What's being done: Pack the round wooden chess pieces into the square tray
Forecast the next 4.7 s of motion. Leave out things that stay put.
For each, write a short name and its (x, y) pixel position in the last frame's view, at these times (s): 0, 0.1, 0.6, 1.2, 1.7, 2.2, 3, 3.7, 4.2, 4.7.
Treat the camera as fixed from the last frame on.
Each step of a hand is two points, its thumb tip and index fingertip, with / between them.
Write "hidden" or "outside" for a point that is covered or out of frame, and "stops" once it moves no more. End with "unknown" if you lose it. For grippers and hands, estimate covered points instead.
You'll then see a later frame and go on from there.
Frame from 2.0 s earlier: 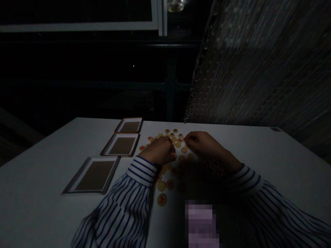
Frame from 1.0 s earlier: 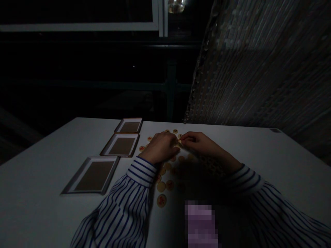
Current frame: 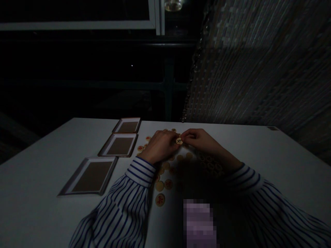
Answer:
round wooden chess piece with red character: hidden hidden hidden hidden (173, 140) (174, 140) (174, 142) (174, 145) (173, 150) (173, 151)
left hand: (180, 144)/(180, 141) (179, 144)/(179, 141) (171, 147)/(172, 144) (173, 149)/(169, 151) (173, 149)/(170, 150) (174, 142)/(173, 140) (174, 141)/(171, 139) (157, 135)/(157, 134) (153, 136)/(154, 133) (154, 136)/(155, 134)
right hand: (184, 140)/(181, 140) (184, 141)/(181, 141) (185, 148)/(179, 146) (185, 150)/(183, 149) (185, 150)/(187, 151) (180, 142)/(176, 139) (175, 142)/(174, 139) (174, 147)/(174, 144) (175, 150)/(172, 146) (166, 141)/(170, 140)

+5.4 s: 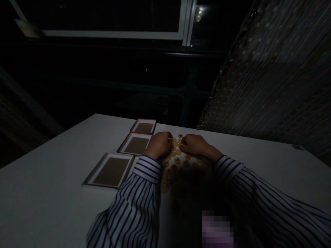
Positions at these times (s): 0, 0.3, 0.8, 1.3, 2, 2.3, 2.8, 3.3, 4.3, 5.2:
round wooden chess piece with red character: (180, 143) (181, 137) (182, 136) (180, 138) (180, 145) (180, 146) (180, 145) (180, 147) hidden hidden
left hand: (172, 140)/(172, 138) (176, 140)/(177, 135) (184, 138)/(184, 135) (183, 140)/(182, 136) (176, 138)/(174, 132) (176, 138)/(174, 133) (177, 138)/(174, 134) (178, 139)/(175, 135) (182, 139)/(183, 136) (184, 134)/(183, 133)
right hand: (181, 146)/(183, 145) (183, 136)/(185, 142) (183, 135)/(184, 140) (183, 137)/(182, 138) (182, 146)/(180, 145) (182, 146)/(180, 144) (184, 144)/(182, 144) (190, 145)/(187, 143) (189, 138)/(186, 139) (190, 135)/(186, 138)

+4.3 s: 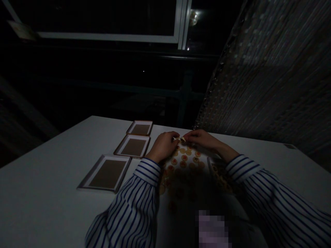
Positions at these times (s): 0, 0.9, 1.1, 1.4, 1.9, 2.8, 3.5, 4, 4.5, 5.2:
round wooden chess piece with black character: (182, 140) (181, 138) (181, 138) (183, 136) (194, 138) (218, 148) (218, 167) (217, 171) (213, 165) (216, 170)
left hand: (179, 140)/(180, 137) (180, 135)/(180, 134) (181, 134)/(181, 134) (183, 132)/(184, 131) (194, 135)/(194, 134) (221, 151)/(217, 146) (220, 168)/(215, 164) (217, 168)/(213, 165) (213, 165)/(209, 161) (216, 168)/(211, 164)
right hand: (186, 139)/(183, 140) (186, 136)/(183, 139) (189, 135)/(185, 137) (196, 137)/(191, 139) (217, 143)/(210, 143) (223, 150)/(216, 148) (222, 169)/(214, 165) (222, 169)/(213, 166) (219, 169)/(212, 163) (220, 170)/(210, 166)

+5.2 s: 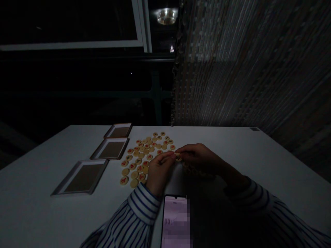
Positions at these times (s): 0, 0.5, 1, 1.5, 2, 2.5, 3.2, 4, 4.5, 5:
round wooden chess piece with black character: (178, 157) (176, 155) (176, 153) (175, 153) (181, 147) (187, 146) (187, 151) hidden hidden hidden
left hand: (176, 155)/(174, 153) (174, 155)/(172, 153) (174, 155)/(174, 153) (172, 153)/(173, 151) (177, 158)/(177, 155) (183, 170)/(185, 165) (186, 171)/(184, 177) stops
right hand: (180, 157)/(174, 155) (181, 155)/(176, 152) (180, 156)/(174, 151) (177, 158)/(174, 150) (183, 151)/(178, 144) (188, 149)/(186, 144) (187, 152)/(188, 154) (186, 153)/(188, 157) stops

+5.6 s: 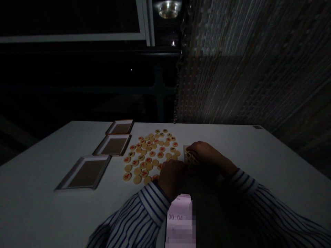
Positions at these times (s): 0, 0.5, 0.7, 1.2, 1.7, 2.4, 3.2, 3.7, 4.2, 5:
left hand: (189, 169)/(186, 174) (189, 169)/(186, 174) (190, 169)/(186, 174) (186, 169)/(188, 167) (172, 152)/(174, 151) (149, 144)/(149, 142) (173, 132)/(174, 128) (176, 138)/(176, 137) stops
right hand: (191, 153)/(188, 153) (192, 151)/(188, 151) (194, 145)/(190, 144) (199, 139)/(195, 137) (201, 137)/(195, 133) (201, 137)/(196, 133) (193, 126)/(190, 125) (192, 130)/(189, 128) stops

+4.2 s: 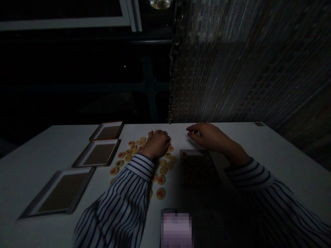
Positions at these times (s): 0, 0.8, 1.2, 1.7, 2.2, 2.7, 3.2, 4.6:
round wooden chess piece with black character: hidden (168, 142) (168, 142) (172, 130) (182, 129) (185, 134) (192, 136) (193, 148)
left hand: (171, 143)/(171, 143) (169, 143)/(170, 142) (170, 142)/(170, 141) (174, 133)/(174, 128) (185, 133)/(184, 126) (190, 137)/(187, 133) (192, 135)/(193, 136) (183, 147)/(185, 147)
right hand: (190, 134)/(186, 131) (189, 134)/(186, 131) (190, 134)/(186, 130) (190, 134)/(186, 130) (196, 135)/(190, 132) (196, 138)/(190, 136) (196, 136)/(191, 135) (195, 151)/(197, 151)

